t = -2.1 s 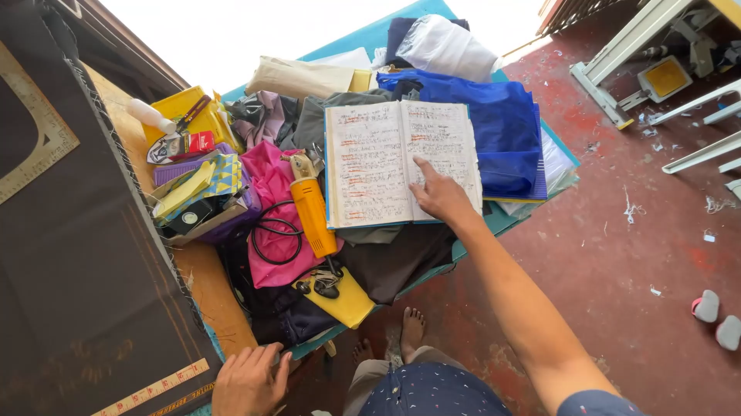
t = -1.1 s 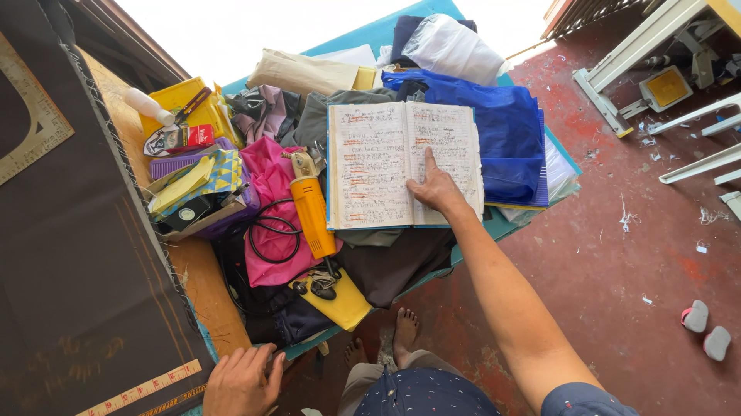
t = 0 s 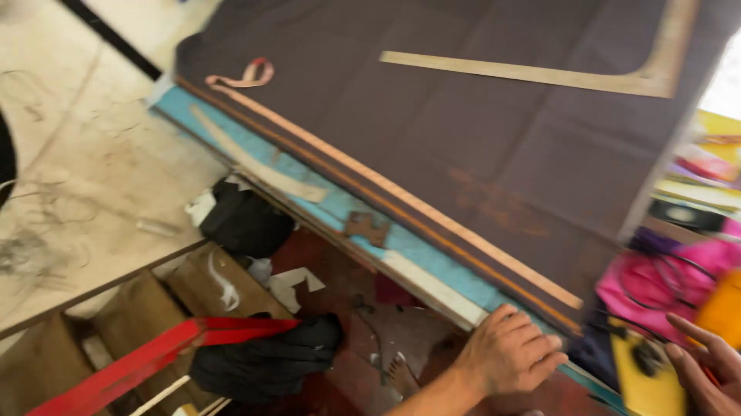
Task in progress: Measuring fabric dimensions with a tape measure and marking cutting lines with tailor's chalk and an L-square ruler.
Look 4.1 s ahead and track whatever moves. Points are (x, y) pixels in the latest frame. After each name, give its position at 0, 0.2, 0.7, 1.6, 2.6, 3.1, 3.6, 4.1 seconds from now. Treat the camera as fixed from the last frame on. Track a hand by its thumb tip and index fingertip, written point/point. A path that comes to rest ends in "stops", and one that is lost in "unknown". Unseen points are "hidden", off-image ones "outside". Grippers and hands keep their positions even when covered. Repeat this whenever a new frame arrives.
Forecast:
cream and red tape measure: (370, 176) (370, 176) (370, 176) (378, 181) (391, 190) (386, 187) stops
orange tailor's chalk: hidden (569, 337) (430, 233) (288, 101) (290, 100) (293, 94) (282, 90) (272, 102)
left hand: (567, 353)/(554, 346) (412, 326)/(416, 324) (284, 195)/(291, 195) (282, 88)/(279, 87) (284, 89)/(280, 87) (277, 83)/(276, 83) (276, 81)/(272, 81) (275, 80)/(270, 80)
right hand: (668, 348)/(666, 315) (537, 314)/(536, 288) (415, 244)/(421, 222) (284, 106)/(292, 96) (286, 102)/(291, 100) (291, 94)/(295, 92) (279, 91)/(284, 88) (268, 102)/(273, 100)

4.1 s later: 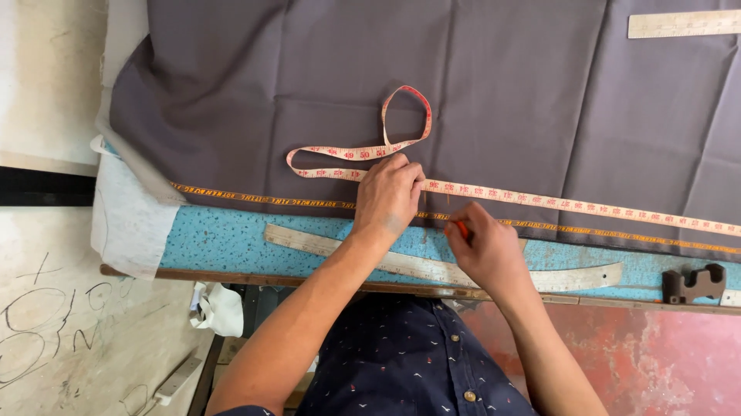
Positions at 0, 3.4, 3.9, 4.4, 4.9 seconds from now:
cream and red tape measure: (431, 186) (518, 200) (475, 197) (464, 199) (482, 202)
orange tailor's chalk: (461, 229) hidden hidden hidden outside
left hand: (419, 185)/(414, 190) (381, 187)/(373, 186) (410, 190)/(407, 189) (465, 201)/(464, 201) (622, 226)/(621, 221)
right hand: (447, 232)/(452, 223) outside unknown

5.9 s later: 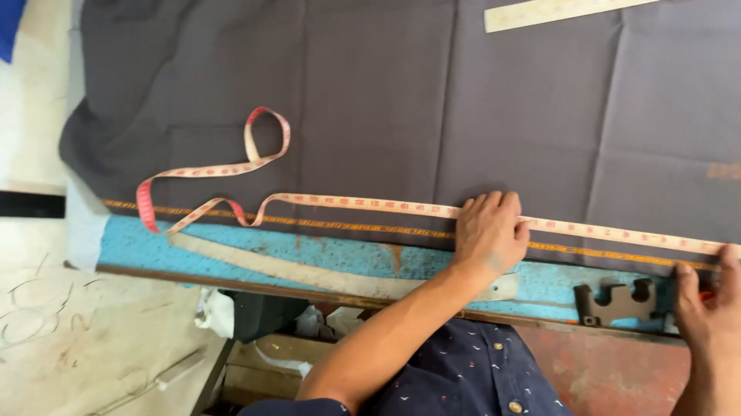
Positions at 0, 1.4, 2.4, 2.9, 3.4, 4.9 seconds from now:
cream and red tape measure: (336, 202) (347, 197) (341, 198) (339, 198) (336, 198) (668, 246)
orange tailor's chalk: (706, 297) (640, 290) (564, 225) (553, 227) (552, 231) hidden
right hand: (684, 267)/(723, 249) (609, 282)/(635, 251) (560, 233)/(571, 217) (552, 233)/(558, 220) (546, 235)/(550, 224) outside

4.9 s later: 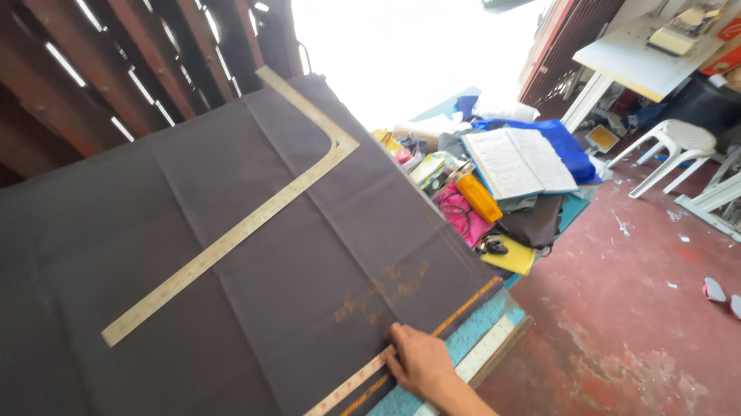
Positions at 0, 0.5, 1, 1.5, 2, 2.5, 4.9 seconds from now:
cream and red tape measure: (347, 386) (360, 373) (353, 377) (375, 364) (387, 353) (373, 363) hidden
metal L-square ruler: (272, 207) (272, 207) (272, 207) (272, 207) (280, 202) hidden (509, 201)
right hand: (387, 353)/(393, 342) (386, 351)/(396, 347) (379, 357)/(386, 348) (380, 352)/(387, 349) (375, 348)/(387, 354) (382, 361)/(382, 339) (532, 286)/(526, 284)

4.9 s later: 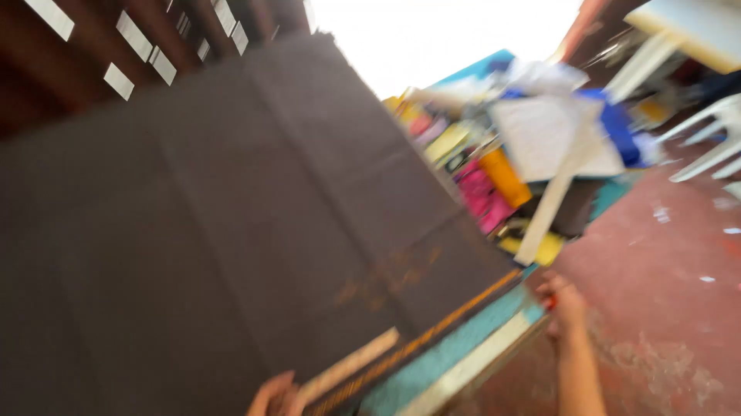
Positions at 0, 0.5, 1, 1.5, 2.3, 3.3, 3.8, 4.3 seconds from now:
cream and red tape measure: hidden outside outside outside outside (292, 404) (290, 407) (276, 415)
orange tailor's chalk: (551, 303) (505, 307) (468, 336) (433, 364) hidden (511, 257) stops
right hand: (555, 279)/(548, 276) (485, 296)/(476, 291) (407, 340)/(399, 333) (415, 360)/(397, 338) (395, 343)/(401, 339) (495, 259)/(494, 250) stops

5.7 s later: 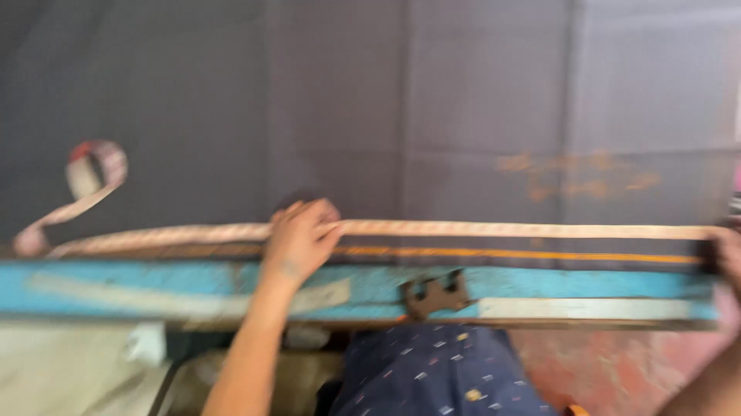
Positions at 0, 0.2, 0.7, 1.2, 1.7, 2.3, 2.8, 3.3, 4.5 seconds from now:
cream and red tape measure: (249, 232) (334, 232) (364, 81) (373, 77) (361, 68) (380, 71) (376, 78) (364, 76) (323, 74)
orange tailor's chalk: hidden (739, 258) outside outside hidden hidden hidden hidden (561, 76)
left hand: (341, 229)/(332, 227) (330, 235)/(322, 233) (321, 91)/(315, 93) (330, 82)/(315, 88) (332, 79)/(317, 62) (583, 120)/(585, 67) (577, 125)/(582, 71) (567, 129)/(574, 72) (526, 122)/(528, 74)
right hand: (712, 232)/(726, 226) (700, 242)/(714, 244) outside (732, 65)/outside (737, 91)/(729, 70) (732, 92)/(730, 67) (735, 90)/(730, 68) (735, 90)/(729, 68) (556, 81)/(566, 62)

